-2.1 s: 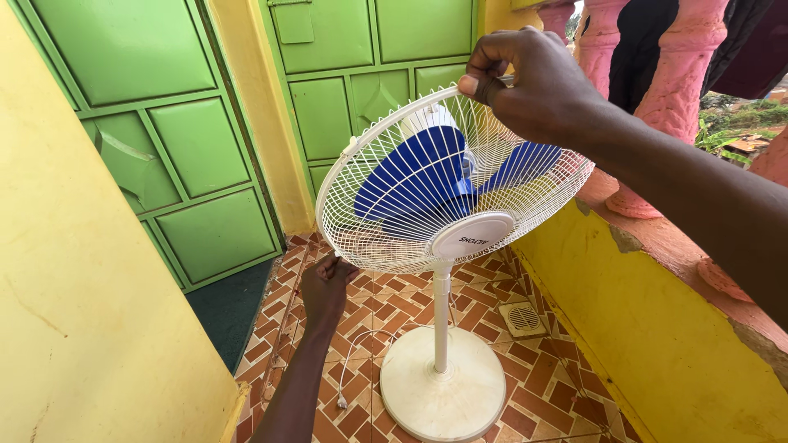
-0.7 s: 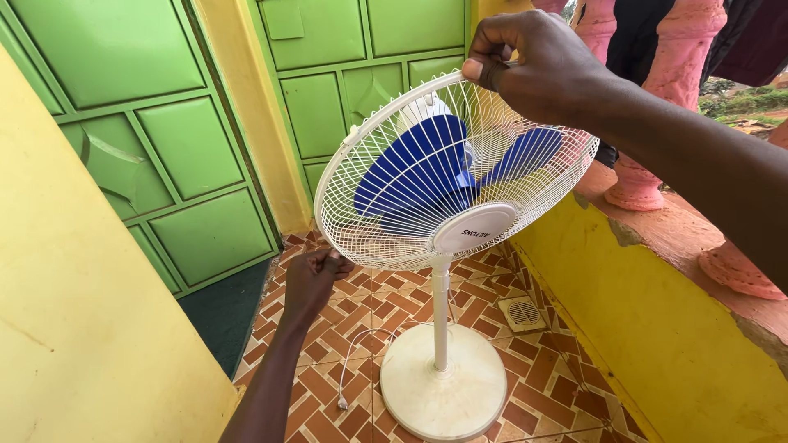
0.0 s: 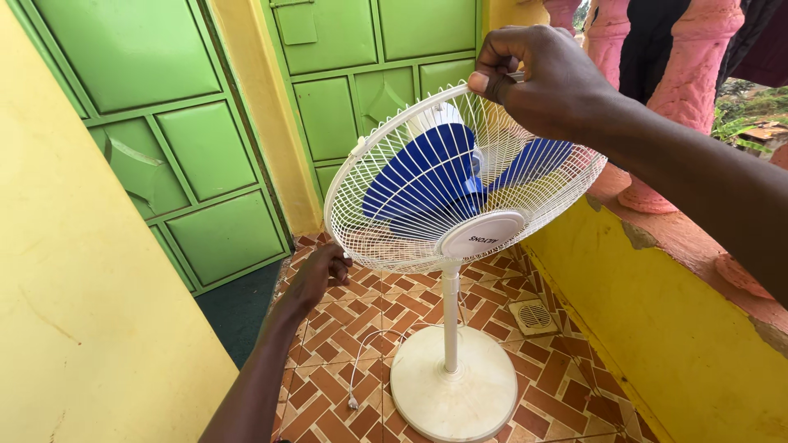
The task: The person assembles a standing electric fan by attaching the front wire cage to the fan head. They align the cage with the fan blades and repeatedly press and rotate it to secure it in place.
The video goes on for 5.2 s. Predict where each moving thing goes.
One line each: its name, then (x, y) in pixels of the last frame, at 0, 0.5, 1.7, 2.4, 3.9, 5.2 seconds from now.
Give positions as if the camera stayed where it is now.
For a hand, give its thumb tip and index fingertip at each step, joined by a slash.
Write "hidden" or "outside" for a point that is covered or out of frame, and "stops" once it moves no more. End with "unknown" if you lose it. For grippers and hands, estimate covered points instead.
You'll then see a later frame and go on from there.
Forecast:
white wire front fan cage: (464, 185) (461, 186) (448, 180) (467, 150) (464, 149) (447, 169)
left hand: (329, 243)/(343, 265) (331, 242)/(347, 258) (374, 258)/(378, 253) (385, 242)/(380, 237) (385, 247)/(370, 253) (380, 268)/(378, 260)
right hand: (467, 83)/(486, 83) (463, 86)/(480, 87) (465, 77)/(488, 73) (343, 222)/(306, 204) (333, 248)/(341, 236) (460, 145)/(485, 32)

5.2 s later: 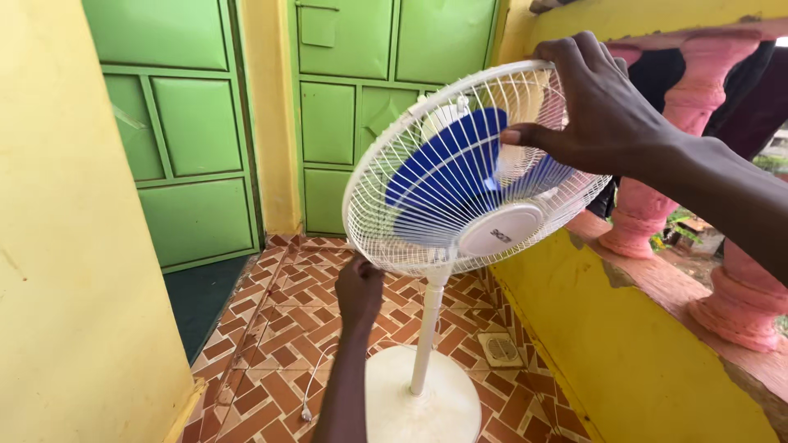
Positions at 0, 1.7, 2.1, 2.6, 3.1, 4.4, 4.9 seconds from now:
white wire front fan cage: (475, 175) (479, 157) (489, 173) (469, 187) (467, 190) (519, 182) (507, 173)
left hand: (382, 269)/(380, 261) (373, 210)/(322, 184) (596, 125)/(558, 25) (572, 190)/(555, 77) (559, 199)/(548, 80) (556, 199)/(559, 77) (495, 72)/(462, 75)
right hand: (507, 143)/(544, 51) (487, 130)/(523, 30) (643, 89)/(619, 76) (574, 223)/(554, 206) (568, 221)/(551, 222) (627, 135)/(618, 143) (574, 64)/(553, 75)

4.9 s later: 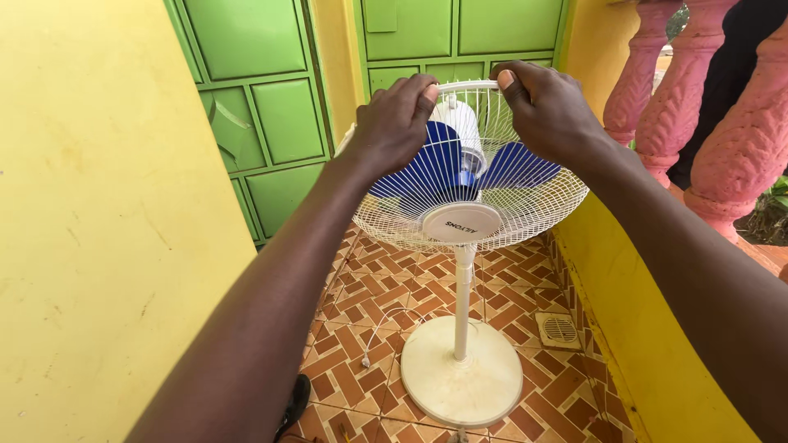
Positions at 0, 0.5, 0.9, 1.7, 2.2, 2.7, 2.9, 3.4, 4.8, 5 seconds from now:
left hand: (437, 92)/(428, 89) (406, 103)/(391, 119) (365, 129)/(365, 135) (375, 124)/(365, 153) (374, 121)/(369, 145) (340, 159)/(355, 167) (343, 171)/(352, 185) (358, 143)/(357, 149) (365, 140)/(366, 137) (367, 140)/(375, 149)
right hand: (506, 77)/(503, 82) (433, 97)/(436, 81) (433, 107)/(445, 86) (434, 100)/(449, 87) (434, 101)/(448, 89) (432, 103)/(449, 88) (433, 98)/(450, 88) (437, 99)/(456, 93) (417, 127)/(410, 98) (415, 115)/(409, 107)

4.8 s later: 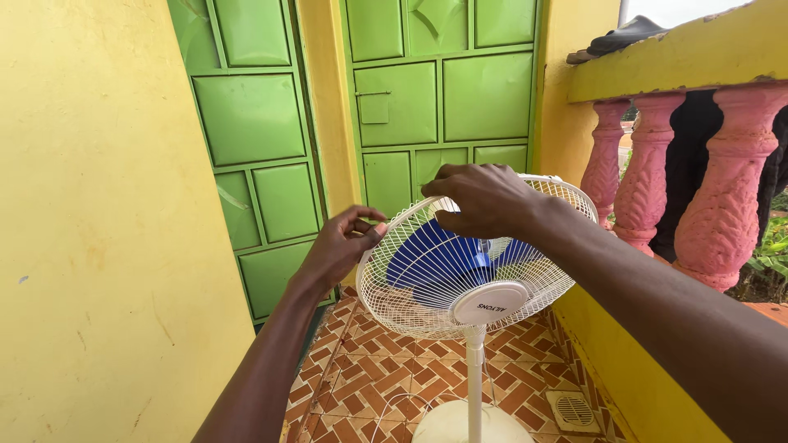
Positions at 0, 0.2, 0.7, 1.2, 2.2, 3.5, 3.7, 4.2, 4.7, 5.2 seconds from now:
left hand: (384, 228)/(382, 223) (385, 227)/(391, 233) (389, 224)/(392, 236) (392, 223)/(389, 235) (380, 251)/(371, 255) (365, 280)/(355, 289) (393, 302)/(363, 294) (394, 311)/(370, 303) (391, 301)/(370, 281) (385, 254)/(381, 241)
right hand: (436, 217)/(426, 191) (433, 207)/(425, 198) (443, 197)/(436, 193) (448, 190)/(437, 195) (544, 217)/(563, 176) (567, 244)/(603, 206) (548, 263)/(610, 226) (566, 260)/(580, 261) (561, 264)/(574, 268) (573, 286)/(564, 284)

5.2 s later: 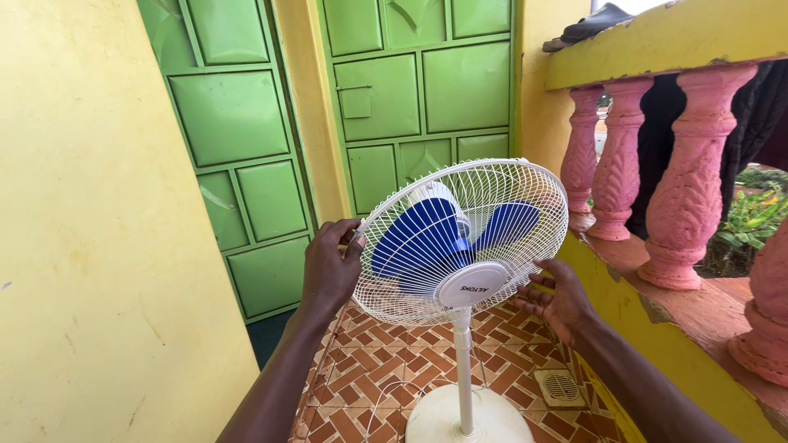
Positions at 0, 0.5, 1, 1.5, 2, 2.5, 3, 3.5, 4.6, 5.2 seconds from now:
white wire front fan cage: (459, 244) (457, 246) (460, 251) (458, 250) (453, 258) stops
left hand: (363, 238)/(359, 226) (367, 236)/(362, 231) (367, 230)/(357, 238) (365, 227)/(361, 242) (365, 228)/(353, 245) (355, 232)/(354, 240) (363, 232)/(360, 242) (358, 233)/(355, 242) (452, 204)/(422, 188) (470, 193)/(424, 202)
right hand: (544, 262)/(538, 262) (495, 293)/(486, 295) (545, 264)/(570, 246) (462, 184)/(467, 162) (452, 182)/(465, 178) (457, 184)/(467, 180) (457, 185)/(471, 180) (453, 186)/(467, 183) (519, 186)/(523, 176) (512, 179)/(527, 176)

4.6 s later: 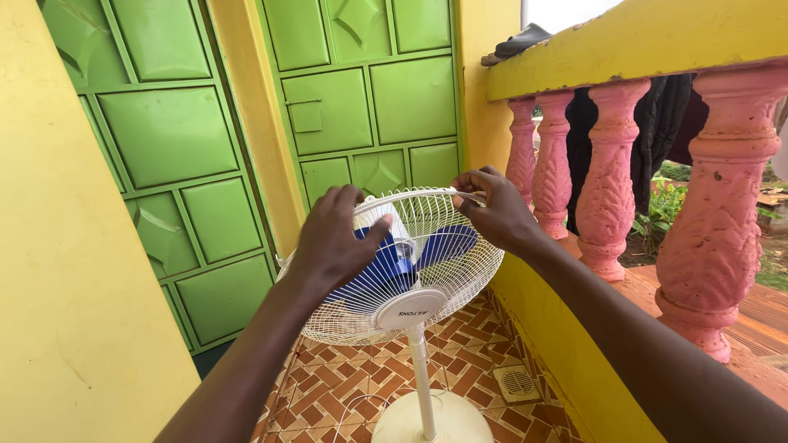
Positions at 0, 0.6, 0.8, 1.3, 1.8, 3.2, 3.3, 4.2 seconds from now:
left hand: (387, 220)/(360, 205) (406, 208)/(364, 218) (408, 207)/(365, 218) (409, 210)/(366, 219) (404, 206)/(361, 219) (399, 267)/(358, 203) (395, 270)/(357, 206) (386, 269)/(352, 209)
right hand: (452, 199)/(457, 189) (445, 192)/(460, 188) (442, 200)/(463, 200) (442, 201)/(471, 199) (458, 197)/(469, 195) (505, 254)/(492, 258) stops

